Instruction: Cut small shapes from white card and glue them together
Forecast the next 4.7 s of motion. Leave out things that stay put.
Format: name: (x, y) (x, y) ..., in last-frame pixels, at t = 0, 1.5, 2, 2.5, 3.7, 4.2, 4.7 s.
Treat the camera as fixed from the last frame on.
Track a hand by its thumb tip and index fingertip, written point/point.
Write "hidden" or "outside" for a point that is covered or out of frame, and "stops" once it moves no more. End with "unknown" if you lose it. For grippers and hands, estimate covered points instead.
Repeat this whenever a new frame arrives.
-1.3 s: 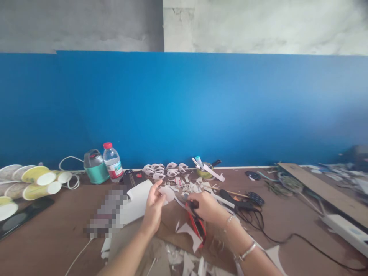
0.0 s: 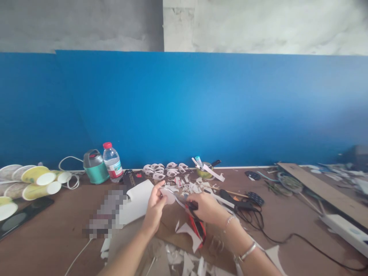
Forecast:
teardrop-shaped white card piece: (168, 195) (169, 197) (169, 197) (170, 198) (172, 199) (176, 199) (176, 202)
left hand: (167, 195)/(163, 181) (168, 196)/(162, 180) (169, 197)/(163, 180) (169, 197)/(164, 181) (171, 198)/(167, 182) (174, 196)/(175, 195) (173, 198)/(174, 197)
right hand: (190, 209)/(189, 209) (189, 209)/(190, 211) (189, 208)/(190, 212) (189, 208)/(191, 212) (190, 206)/(192, 211) (182, 200)/(184, 205) (186, 212)/(183, 206)

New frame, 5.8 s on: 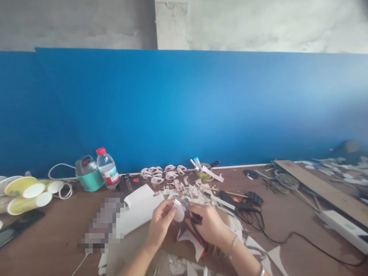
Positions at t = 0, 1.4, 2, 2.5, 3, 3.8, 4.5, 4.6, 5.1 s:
teardrop-shaped white card piece: (178, 212) (181, 208) (178, 208) (177, 208) (176, 208) (179, 210) (176, 202) stops
left hand: (177, 208)/(176, 206) (178, 209)/(180, 206) (175, 206)/(175, 204) (174, 205)/(174, 201) (173, 205)/(173, 202) (177, 209)/(174, 197) (173, 204)/(175, 204) stops
right hand: (191, 219)/(188, 220) (185, 211)/(191, 218) (192, 219)/(191, 221) (193, 218)/(194, 225) (193, 216)/(195, 225) (187, 210)/(187, 210) (196, 213)/(189, 205) (198, 215)/(188, 207) (199, 216)/(187, 210)

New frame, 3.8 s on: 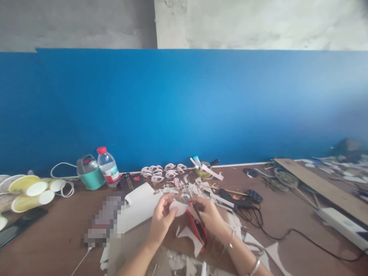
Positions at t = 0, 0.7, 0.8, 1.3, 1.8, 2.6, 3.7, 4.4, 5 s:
teardrop-shaped white card piece: (179, 208) (176, 200) (177, 200) (177, 201) (177, 201) (177, 201) (176, 200) (176, 202) (175, 202)
left hand: (177, 206)/(174, 195) (173, 202)/(175, 202) (173, 202)/(175, 202) (174, 202)/(176, 202) (174, 203)/(176, 201) (174, 203)/(174, 199) (173, 202)/(174, 201) (172, 201)/(173, 197) (170, 200)/(173, 195)
right hand: (187, 208)/(187, 208) (195, 211)/(189, 203) (197, 212)/(188, 205) (199, 213)/(187, 208) (199, 213)/(191, 212) (203, 212)/(195, 213) (201, 211)/(195, 214) (200, 212)/(195, 216) (203, 214)/(197, 218)

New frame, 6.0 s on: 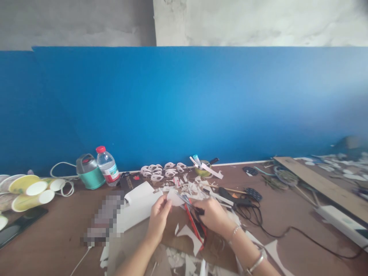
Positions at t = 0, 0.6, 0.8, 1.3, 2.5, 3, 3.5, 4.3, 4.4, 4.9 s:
teardrop-shaped white card piece: (175, 198) (174, 199) (174, 199) (174, 200) (173, 197) (172, 206) stops
right hand: (201, 212)/(196, 216) (199, 210)/(193, 211) (202, 210)/(191, 209) (204, 212)/(191, 206) (198, 210)/(196, 214) (199, 213)/(192, 213) (202, 217)/(197, 222) (203, 217)/(199, 222) (202, 216)/(198, 222) (201, 216)/(195, 220)

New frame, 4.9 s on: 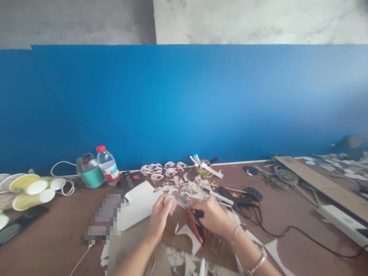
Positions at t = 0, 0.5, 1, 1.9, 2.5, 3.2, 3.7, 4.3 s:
black-handled scissors: (191, 210) (191, 210) (195, 203) (200, 190) (202, 195) (182, 209) (196, 187) (198, 195)
teardrop-shaped white card piece: (171, 204) (172, 205) (172, 204) (173, 200) (174, 208) (175, 211) stops
left hand: (172, 199)/(175, 201) (172, 200)/(175, 199) (172, 199)/(171, 199) (171, 198)/(169, 194) (170, 204)/(174, 201) (189, 227)/(187, 204) (170, 204)/(172, 195) (167, 210)/(177, 207)
right hand: (202, 215)/(195, 220) (204, 216)/(196, 220) (197, 204)/(193, 207) (192, 188)/(193, 188) (196, 193)/(203, 192) (189, 216)/(186, 216) (198, 194)/(198, 185) (201, 199)/(199, 195)

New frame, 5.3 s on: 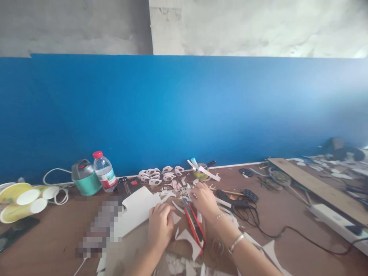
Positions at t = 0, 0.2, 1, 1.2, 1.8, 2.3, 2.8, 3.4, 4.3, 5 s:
black-handled scissors: hidden hidden hidden hidden hidden (200, 197) (185, 204) (173, 215) stops
tiny white card strip: hidden hidden hidden hidden (174, 203) (171, 202) (162, 199) (165, 201) stops
left hand: (168, 217)/(177, 213) (168, 217)/(177, 214) (168, 217)/(177, 214) (167, 214)/(176, 211) (171, 206)/(171, 210) (169, 202)/(168, 204) (164, 198)/(165, 205) stops
right hand: (194, 194)/(192, 199) (191, 194)/(191, 197) (190, 193)/(189, 195) (193, 190)/(192, 193) (182, 200)/(180, 204) (206, 204)/(202, 201) (178, 207)/(176, 202) (164, 225)/(167, 216) (164, 221)/(166, 214) (164, 219)/(168, 215)

